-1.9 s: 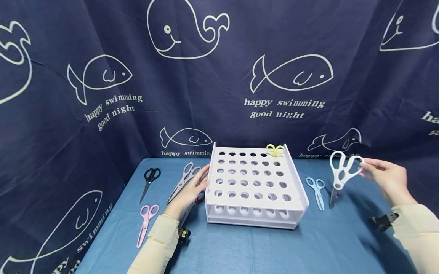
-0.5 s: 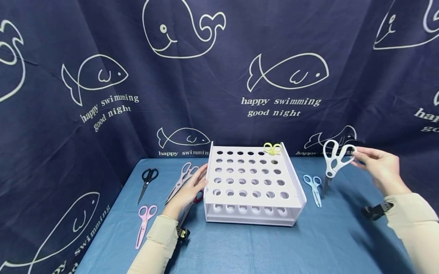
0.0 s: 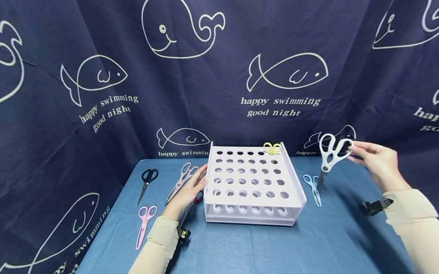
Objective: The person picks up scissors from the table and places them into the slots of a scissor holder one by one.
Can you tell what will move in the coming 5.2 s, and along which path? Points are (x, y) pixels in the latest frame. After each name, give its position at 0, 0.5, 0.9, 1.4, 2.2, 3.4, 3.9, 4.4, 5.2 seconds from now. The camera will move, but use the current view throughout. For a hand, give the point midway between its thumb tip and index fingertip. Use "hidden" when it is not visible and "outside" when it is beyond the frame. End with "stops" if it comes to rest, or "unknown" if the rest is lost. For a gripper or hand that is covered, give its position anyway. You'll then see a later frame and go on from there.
large white scissors: (329, 162) (324, 156) (322, 151) (320, 146) (317, 135) (296, 125) (285, 124) (274, 123) (259, 127)
right hand: (356, 145) (355, 141) (354, 134) (352, 128) (348, 115) (322, 102) (309, 101) (297, 103) (279, 108)

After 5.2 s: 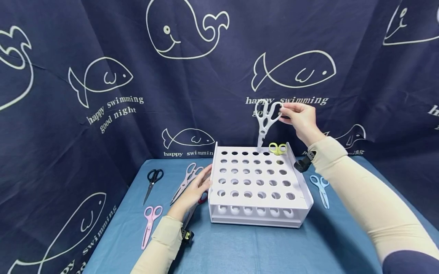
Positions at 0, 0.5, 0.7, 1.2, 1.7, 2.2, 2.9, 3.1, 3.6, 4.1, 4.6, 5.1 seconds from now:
large white scissors: (264, 127) (260, 130) (258, 132) (257, 138) (256, 141) stops
right hand: (285, 107) (279, 110) (278, 112) (274, 120) (272, 124) (270, 128) (272, 130) (273, 131) (272, 133) (272, 132) (273, 130) (275, 125)

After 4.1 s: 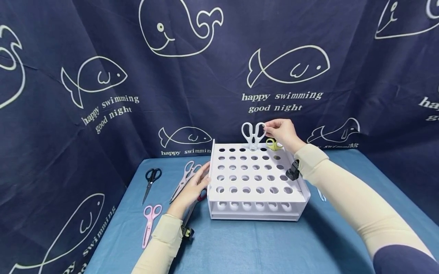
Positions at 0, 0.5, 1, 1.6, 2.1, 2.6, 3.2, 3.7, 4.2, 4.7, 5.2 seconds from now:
right hand: (268, 128) (269, 126) (271, 121) (281, 120) (292, 121) (300, 128) (313, 141) (319, 149) (321, 155) (324, 162) (324, 167)

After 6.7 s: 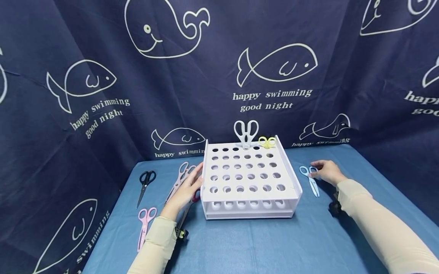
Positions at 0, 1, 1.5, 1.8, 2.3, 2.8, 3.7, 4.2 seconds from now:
small light blue scissors: (311, 179) (312, 179) (317, 175) (318, 171) (315, 164) (311, 159) (309, 142) (303, 130)
right hand: (315, 170) (319, 168) (325, 160) (324, 157) (326, 153) (324, 147) (325, 130) (319, 117)

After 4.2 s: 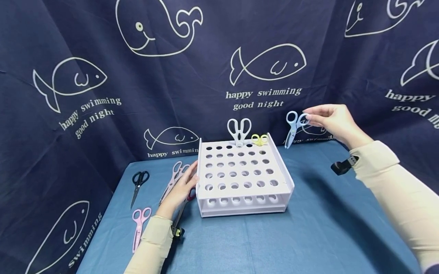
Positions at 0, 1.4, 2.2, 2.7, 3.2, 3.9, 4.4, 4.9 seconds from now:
small light blue scissors: (294, 127) (271, 132) (261, 136) (259, 138) (256, 141) (254, 145) (253, 147) (252, 149)
right hand: (308, 114) (287, 118) (276, 124) (274, 127) (271, 130) (266, 135) (264, 138) (263, 140)

